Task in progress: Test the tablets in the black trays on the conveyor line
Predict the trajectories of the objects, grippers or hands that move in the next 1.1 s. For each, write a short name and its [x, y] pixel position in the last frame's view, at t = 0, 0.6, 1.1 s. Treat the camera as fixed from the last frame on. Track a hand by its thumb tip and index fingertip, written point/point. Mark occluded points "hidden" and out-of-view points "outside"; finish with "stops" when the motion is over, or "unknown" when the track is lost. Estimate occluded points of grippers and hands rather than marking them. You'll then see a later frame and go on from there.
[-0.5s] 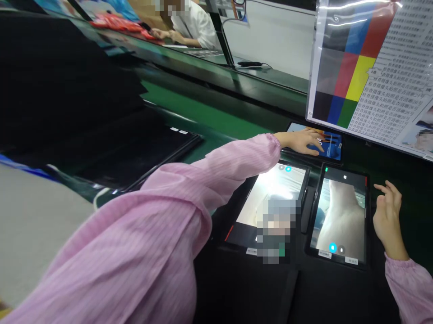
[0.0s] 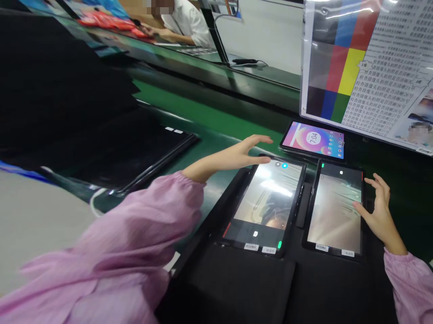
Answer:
left hand: [269, 159]/[272, 144] [259, 171]/[249, 152] [244, 184]/[244, 163]
right hand: [355, 201]/[365, 181] [353, 222]/[366, 179] [378, 188]/[379, 176]

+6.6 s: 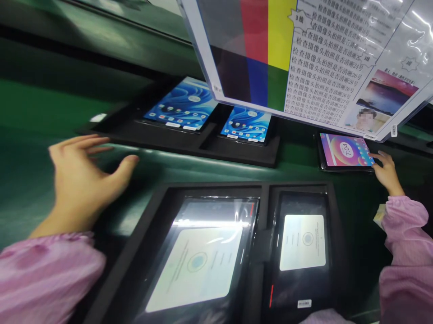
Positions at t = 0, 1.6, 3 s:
left hand: [140, 157]/[113, 142] [112, 162]/[76, 139] [201, 258]/[159, 223]
right hand: [371, 162]/[370, 155] [355, 164]/[350, 157] [319, 266]/[312, 256]

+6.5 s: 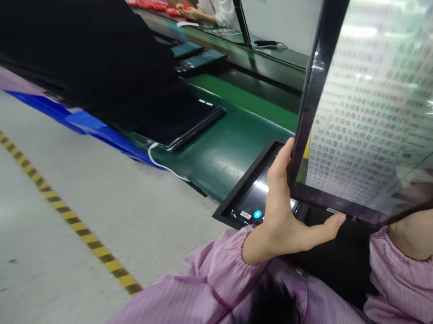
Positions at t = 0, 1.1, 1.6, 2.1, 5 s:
black tablet with one label: [256, 198] [256, 198] [256, 198] [256, 198] [366, 121]
black tablet with one label: [372, 108] [325, 153] [333, 183] [339, 208] [339, 208]
left hand: [346, 223]/[292, 144] [330, 216]/[321, 155] [280, 142]/[279, 145] [283, 146]/[283, 150] [337, 221]/[297, 153]

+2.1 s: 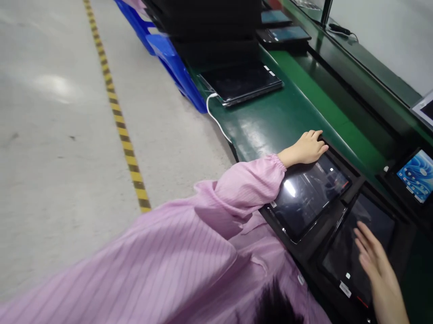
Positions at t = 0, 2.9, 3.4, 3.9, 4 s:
black tablet with one label: [308, 193] outside [414, 185] [302, 179] [303, 182]
left hand: [327, 147]/[322, 149] [404, 282]/[412, 194] [347, 183]/[345, 197] [287, 155]/[284, 175] [283, 156]/[283, 175]

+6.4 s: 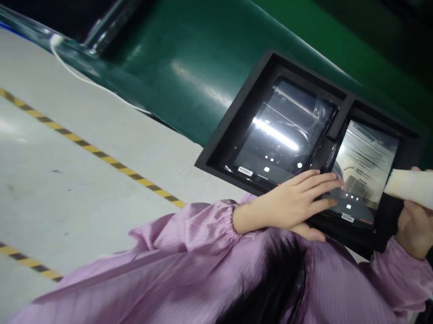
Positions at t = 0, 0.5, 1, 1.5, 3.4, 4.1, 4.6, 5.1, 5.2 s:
black foam tray: [326, 153] [326, 153] [326, 153] [326, 153] [429, 80] outside stops
black tablet with one label: [284, 135] [284, 135] [284, 135] [284, 135] [391, 56] outside stops
black tablet with one label: [362, 171] [362, 171] [362, 171] [362, 171] outside outside stops
white sponge: hidden [405, 181] [376, 166] [316, 147] [419, 205] stops
left hand: [331, 245]/[334, 202] [342, 252]/[349, 207] [249, 189]/[261, 168] [251, 180]/[262, 176] [339, 130]/[357, 95] [355, 57]/[365, 39] [292, 9]/[289, 0] outside [344, 38]/[346, 33]

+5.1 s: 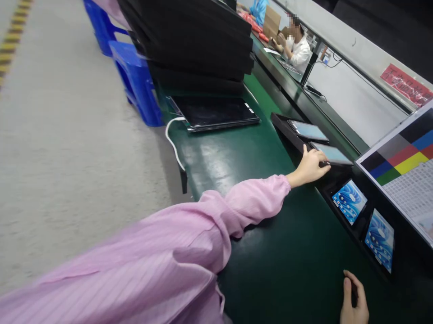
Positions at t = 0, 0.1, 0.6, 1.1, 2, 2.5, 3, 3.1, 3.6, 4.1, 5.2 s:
black foam tray: [310, 144] [316, 159] [316, 231] [308, 261] stops
black tablet with two labels: [309, 131] [315, 142] [311, 183] [298, 211] stops
black tablet with two labels: [332, 154] [336, 170] [347, 233] [344, 273] stops
left hand: [327, 168]/[328, 167] [328, 192]/[329, 190] [290, 278]/[302, 265] [269, 193]/[273, 177] [284, 208]/[288, 176] [272, 214]/[288, 181] [266, 214]/[289, 183] stops

